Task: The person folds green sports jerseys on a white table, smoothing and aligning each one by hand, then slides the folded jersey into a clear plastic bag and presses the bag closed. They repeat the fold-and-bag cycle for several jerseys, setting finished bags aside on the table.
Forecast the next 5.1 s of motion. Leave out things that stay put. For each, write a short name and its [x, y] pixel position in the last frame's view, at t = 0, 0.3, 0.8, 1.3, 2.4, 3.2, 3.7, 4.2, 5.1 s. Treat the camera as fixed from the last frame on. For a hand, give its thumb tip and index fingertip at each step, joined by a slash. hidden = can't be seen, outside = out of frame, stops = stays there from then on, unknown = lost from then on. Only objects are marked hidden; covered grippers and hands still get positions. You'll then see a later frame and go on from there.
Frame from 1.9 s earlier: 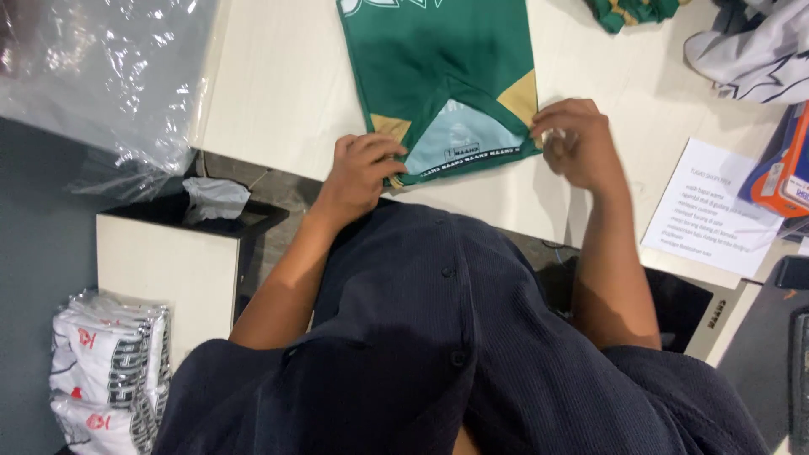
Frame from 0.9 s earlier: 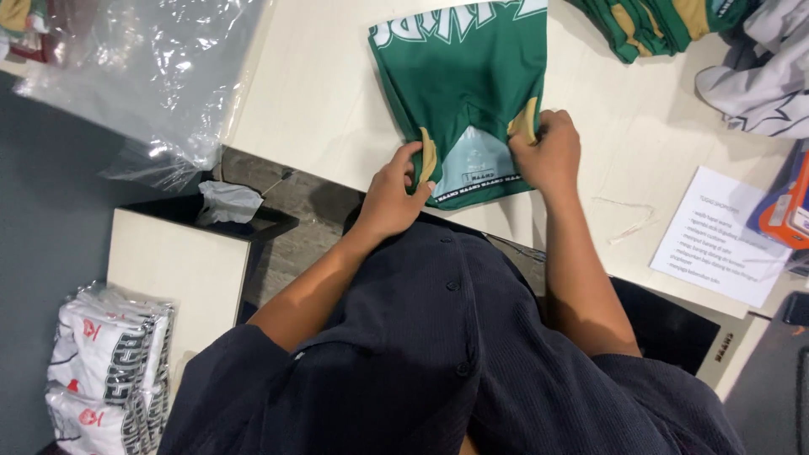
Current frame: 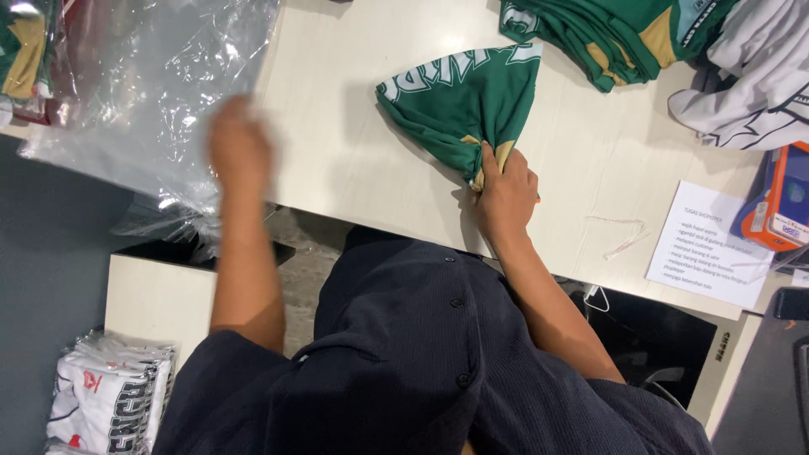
green sports jersey number 22: [470, 105] [470, 106] [465, 134] stops
clear plastic bag: hidden [175, 95] [180, 87] [153, 74] [499, 133] [482, 165] [492, 138] [462, 165] [415, 125]
left hand: [262, 124]/[254, 102] [215, 124]/[209, 114] [196, 117]/[181, 105] [133, 68]/[130, 67] [509, 193]/[472, 124] [460, 154]/[467, 117] [374, 150]/[363, 102] [335, 144]/[305, 118] [450, 191]/[461, 178]
right hand: [481, 188]/[485, 143] [477, 191]/[486, 145] [266, 142]/[240, 102] [150, 77]/[131, 54] [490, 185]/[529, 132] [497, 188]/[519, 170] [570, 132]/[555, 132] [543, 154]/[551, 147] [497, 188]/[493, 183]

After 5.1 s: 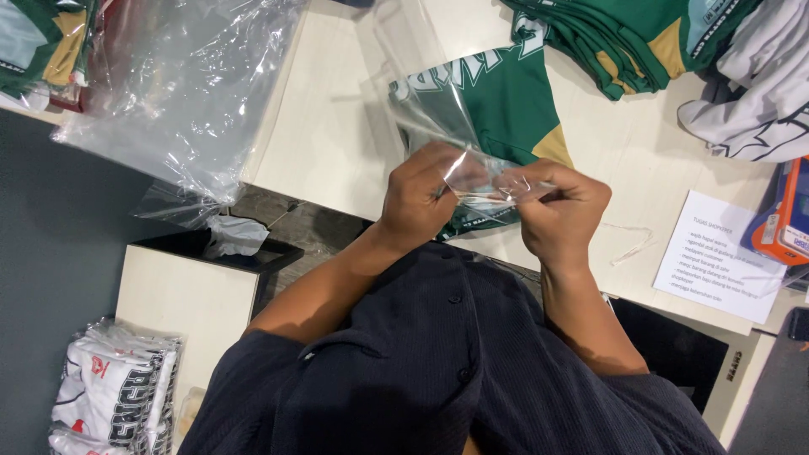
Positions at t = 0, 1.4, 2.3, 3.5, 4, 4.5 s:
green sports jersey number 22: [483, 126] [483, 126] [483, 126] [483, 126] [483, 126] [485, 147]
clear plastic bag: [436, 114] [521, 175] [504, 154] [547, 149] [554, 142] [489, 118]
left hand: [466, 179]/[477, 166] [533, 181]/[535, 168] [423, 153]/[401, 118] [520, 213]/[529, 217] [480, 175]/[492, 158] [459, 179]/[441, 136]
right hand: [511, 180]/[507, 175] [572, 188]/[571, 178] [537, 179]/[559, 155] [662, 174]/[635, 148] [603, 232]/[592, 227] [552, 178]/[565, 160]

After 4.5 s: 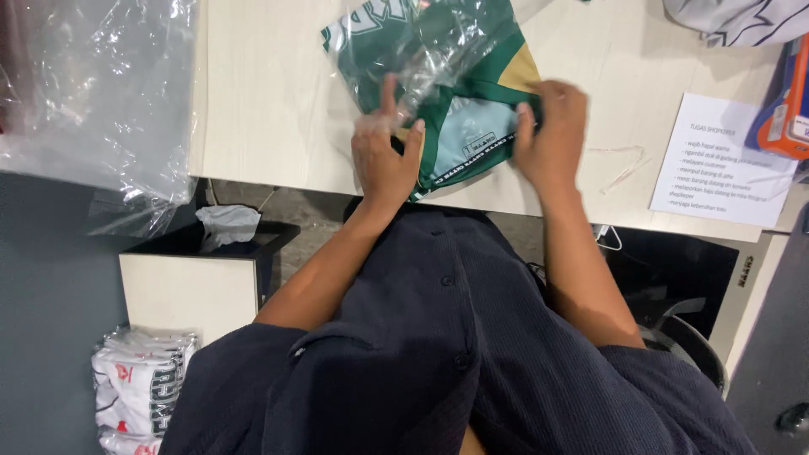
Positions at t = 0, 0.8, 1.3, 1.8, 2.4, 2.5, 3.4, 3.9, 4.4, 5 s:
green sports jersey number 22: [440, 86] [453, 80] [466, 76] [464, 79] [456, 82] [455, 82] [513, 100] stops
clear plastic bag: [436, 51] [411, 70] [401, 50] [381, 35] [375, 20] [372, 16] [422, 22] [453, 32] [487, 20] [492, 35]
left hand: [418, 128]/[386, 82] [477, 163]/[476, 131] [414, 100]/[419, 91] [402, 78]/[408, 65] [367, 23]/[367, 8] [348, 24]/outside [416, 68]/[439, 2] [420, 33]/[404, 42] [420, 45]/[451, 15] [459, 151]/[486, 129]
right hand: [520, 108]/[531, 84] [454, 184]/[468, 114] [472, 127]/[467, 107] [477, 119]/[472, 92] [476, 116]/[432, 86] [468, 116]/[444, 81] [403, 66]/[452, 38] [425, 68]/[489, 16] [600, 39]/[607, 38] [664, 52]/[670, 48]

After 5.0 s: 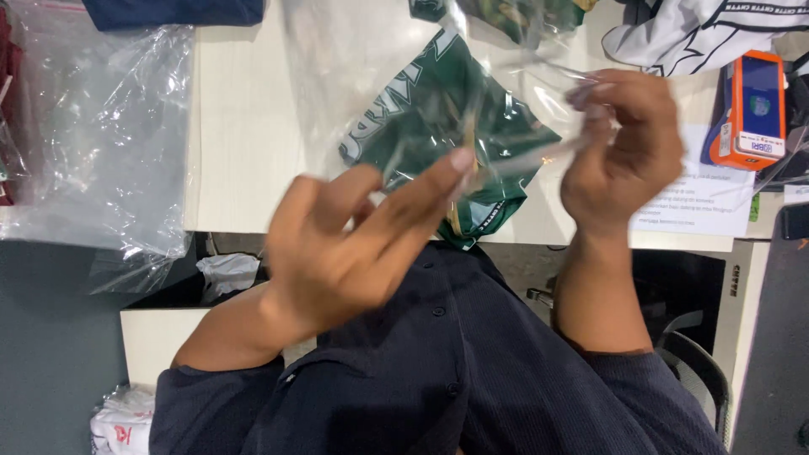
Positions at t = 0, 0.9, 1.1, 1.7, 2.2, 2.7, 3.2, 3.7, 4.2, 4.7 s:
green sports jersey number 22: [453, 133] [468, 141] [475, 146] [491, 147] [488, 129] [535, 196] [567, 177] [480, 126] [482, 134] [459, 125]
clear plastic bag: [436, 95] [385, 88] [385, 88] [385, 88] [385, 88] [398, 47] [469, 77] [437, 75] [424, 105] [417, 109]
left hand: [419, 193]/[441, 173] [391, 181]/[399, 168] [438, 224]/[426, 183] [469, 220]/[462, 194] [454, 183]/[458, 165] [416, 103]/[433, 80] [422, 193]/[489, 156] [469, 218]/[541, 189] [493, 241]/[527, 225] [493, 229]/[535, 211]
right hand: [595, 95]/[598, 91] [510, 169]/[533, 160] [526, 175]/[548, 118] [533, 183]/[529, 139] [480, 179]/[482, 143] [573, 229]/[558, 189] [590, 192]/[592, 166] [493, 202]/[500, 166] [485, 189]/[500, 150] [461, 157]/[471, 123]

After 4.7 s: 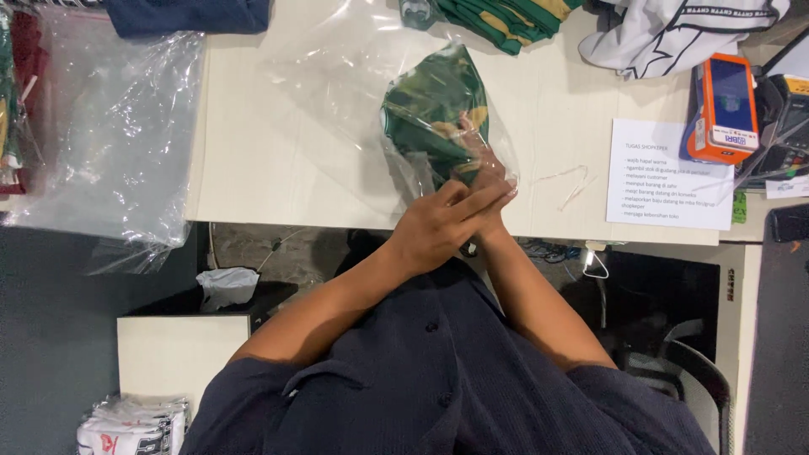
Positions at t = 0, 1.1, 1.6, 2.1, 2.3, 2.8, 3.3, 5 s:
green sports jersey number 22: [437, 116] [403, 106] [416, 115] [404, 96] [422, 129] [384, 103] [365, 102] [376, 116]
clear plastic bag: [398, 101] [399, 112] [407, 121] [402, 100] [420, 139] [397, 119] [385, 118] [405, 126]
left hand: [473, 216]/[509, 195] [401, 187]/[354, 149] [407, 175]/[406, 181] [466, 129]/[445, 90] [384, 193]/[345, 154] [387, 213]/[353, 180] [404, 212]/[363, 178] [397, 209]/[403, 210]
right hand: [444, 153]/[453, 121] [426, 181]/[406, 150] [420, 180]/[406, 143] [417, 144]/[417, 107] [445, 152]/[423, 151] [457, 106]/[424, 103] [464, 110]/[438, 106] [408, 222]/[403, 213]

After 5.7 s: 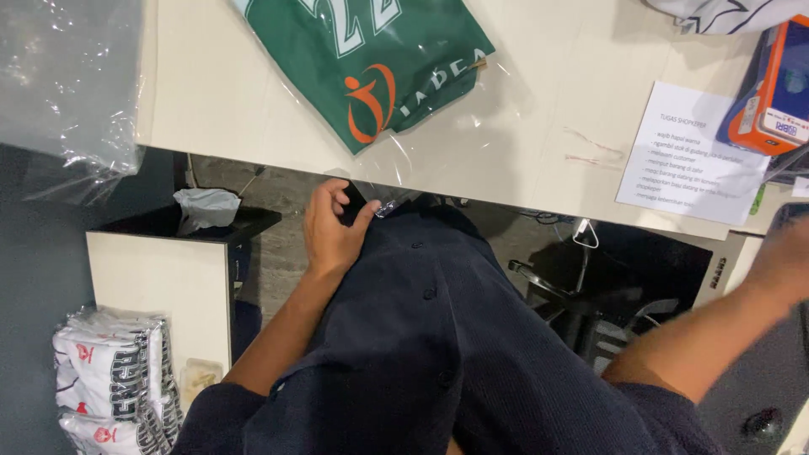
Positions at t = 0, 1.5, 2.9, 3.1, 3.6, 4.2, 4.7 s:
green sports jersey number 22: [367, 51] [347, 13] [377, 13] outside outside outside outside
clear plastic bag: [386, 76] [360, 35] [408, 73] [408, 74] [411, 60] [345, 32] outside
left hand: [377, 205]/[353, 185] [434, 136]/[430, 92] [414, 60]/outside [417, 61]/outside [396, 28]/outside [268, 48]/[271, 52] outside

